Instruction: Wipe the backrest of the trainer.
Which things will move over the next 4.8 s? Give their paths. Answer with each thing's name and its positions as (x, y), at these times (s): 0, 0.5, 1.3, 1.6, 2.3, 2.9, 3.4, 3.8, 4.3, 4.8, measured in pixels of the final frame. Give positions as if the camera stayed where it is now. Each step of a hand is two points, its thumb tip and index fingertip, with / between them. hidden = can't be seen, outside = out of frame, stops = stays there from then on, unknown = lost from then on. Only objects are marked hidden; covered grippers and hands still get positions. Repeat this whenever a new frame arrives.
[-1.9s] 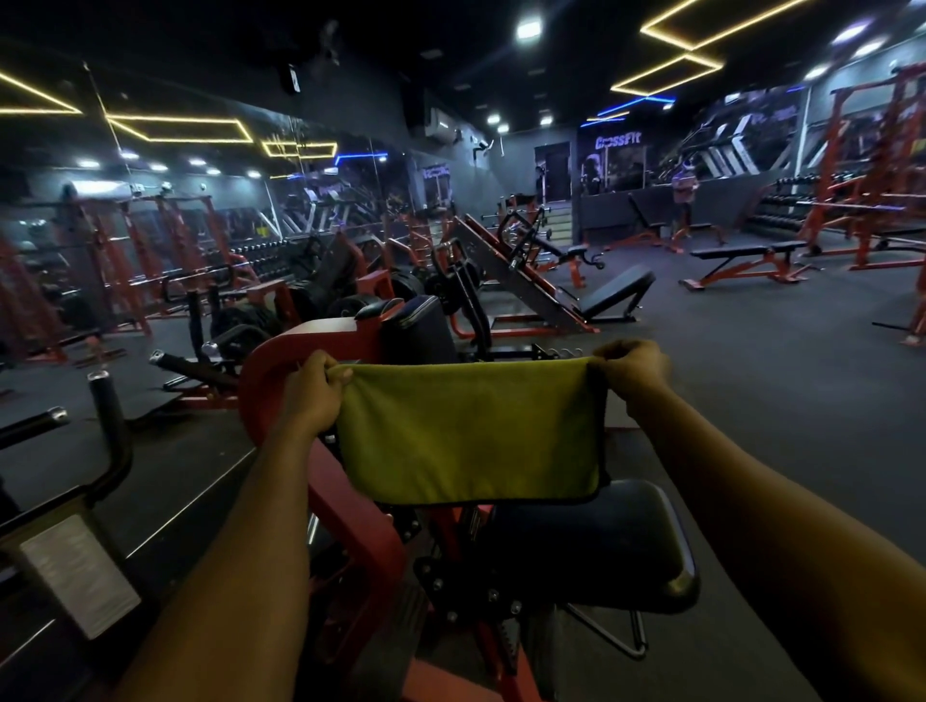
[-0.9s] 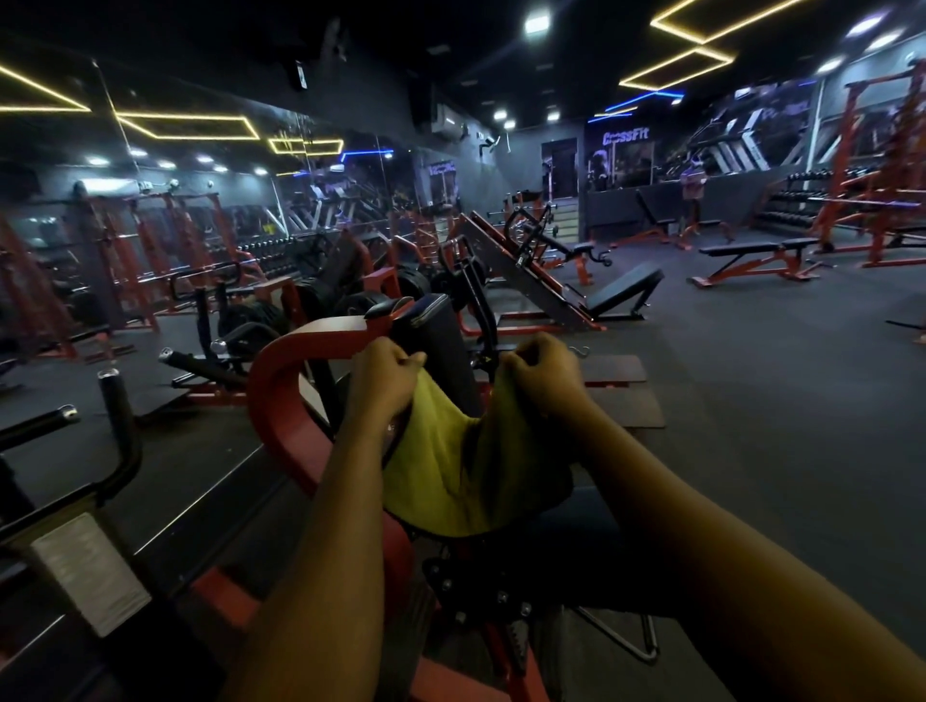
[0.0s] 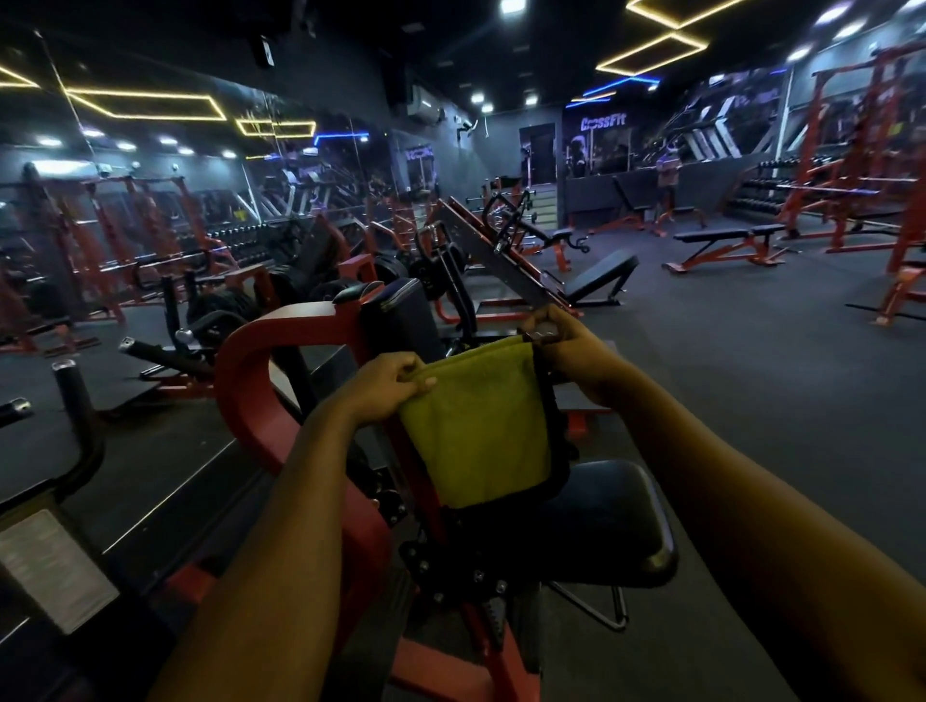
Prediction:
yellow-green cloth with black trim: (482, 423) (493, 418) (547, 427) (632, 475) outside hidden outside hidden hidden hidden
left hand: (437, 381)/(430, 383) (514, 341)/(504, 321) (527, 364)/(524, 357) (605, 386)/(598, 394) outside outside outside outside unknown
right hand: (528, 350)/(523, 334) (502, 386)/(502, 365) (609, 403)/(627, 413) (724, 430)/(745, 458) outside unknown

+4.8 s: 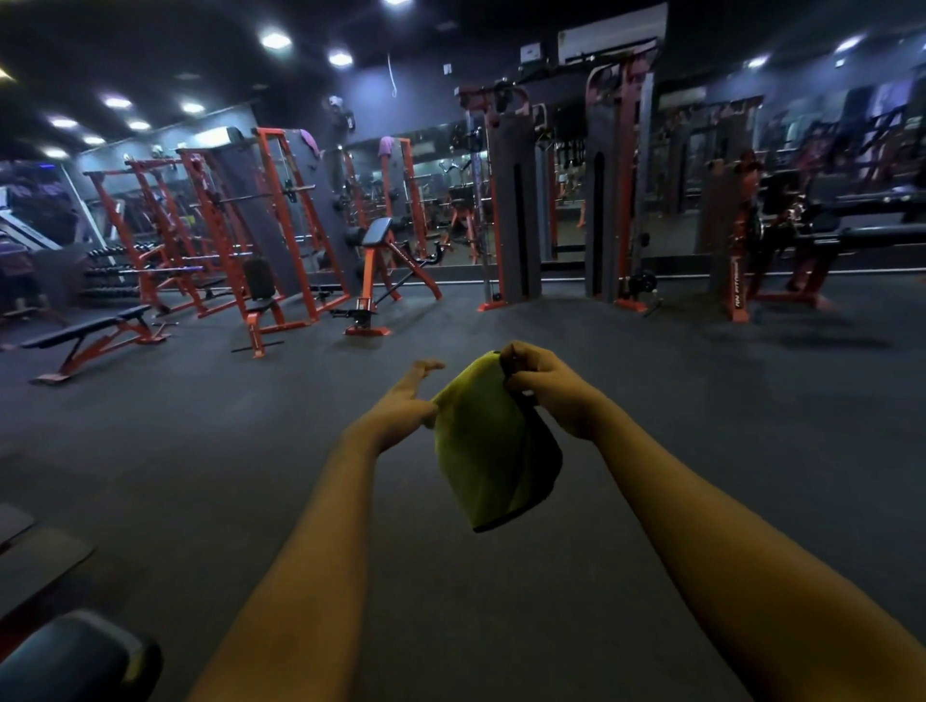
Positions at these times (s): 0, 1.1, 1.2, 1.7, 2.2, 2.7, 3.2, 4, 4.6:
yellow-green cloth with black trim: (493, 440) (533, 341) (549, 341) (668, 301) (773, 275) (914, 261) outside outside outside
left hand: (432, 418)/(450, 380) (502, 292)/(499, 298) (521, 293)/(516, 295) (643, 271)/(642, 267) (751, 243)/(751, 242) (900, 223)/(897, 226) outside outside outside
right hand: (512, 388)/(497, 375) (585, 326)/(582, 311) (600, 318)/(599, 307) (721, 285)/(720, 278) (834, 263)/(831, 258) outside outside outside outside

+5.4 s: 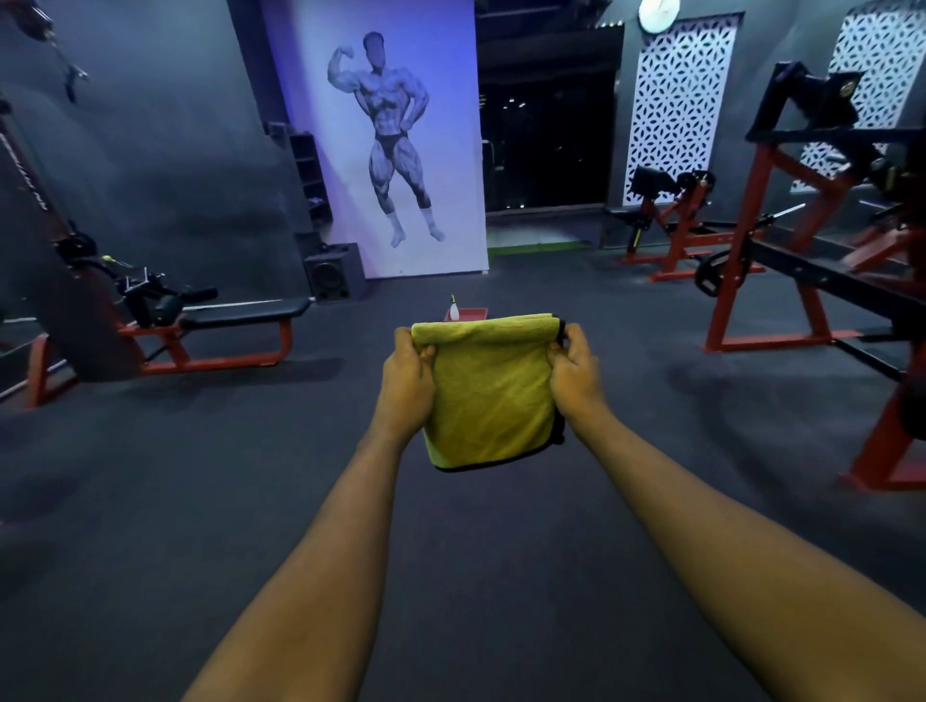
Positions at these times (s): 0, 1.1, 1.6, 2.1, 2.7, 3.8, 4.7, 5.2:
yellow-green cloth with black trim: (491, 391) (471, 263) (480, 241) (466, 224) (473, 209) (468, 197) (463, 202) (467, 220)
left hand: (428, 342)/(424, 348) (442, 238)/(441, 241) (457, 221)/(455, 222) (446, 206)/(445, 207) (457, 195)/(456, 194) (455, 187)/(454, 187) (452, 194)/(452, 193) (457, 214)/(456, 214)
right hand: (553, 344)/(544, 338) (503, 244)/(500, 242) (506, 226)/(503, 223) (489, 212)/(486, 210) (492, 200)/(490, 198) (482, 191)/(481, 189) (475, 196)/(474, 195) (477, 217)/(476, 216)

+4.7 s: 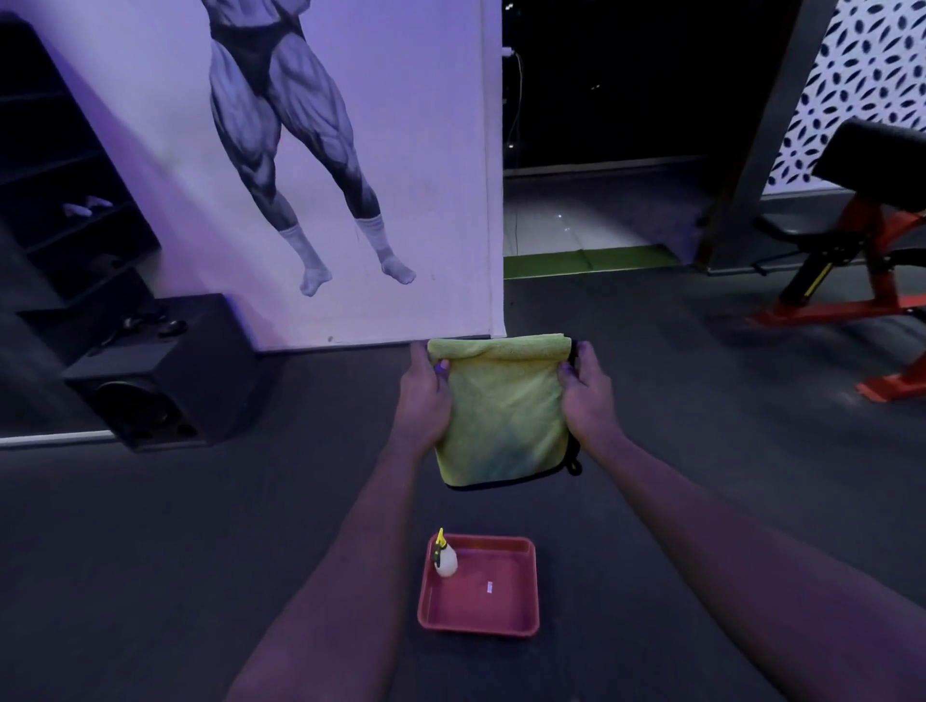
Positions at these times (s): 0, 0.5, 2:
yellow-green cloth with black trim: (502, 410) (499, 403) (488, 581)
left hand: (440, 362)/(438, 358) (458, 372)/(454, 374) (469, 608)/(474, 585)
right hand: (566, 369)/(561, 360) (539, 378)/(533, 372) (501, 603)/(493, 579)

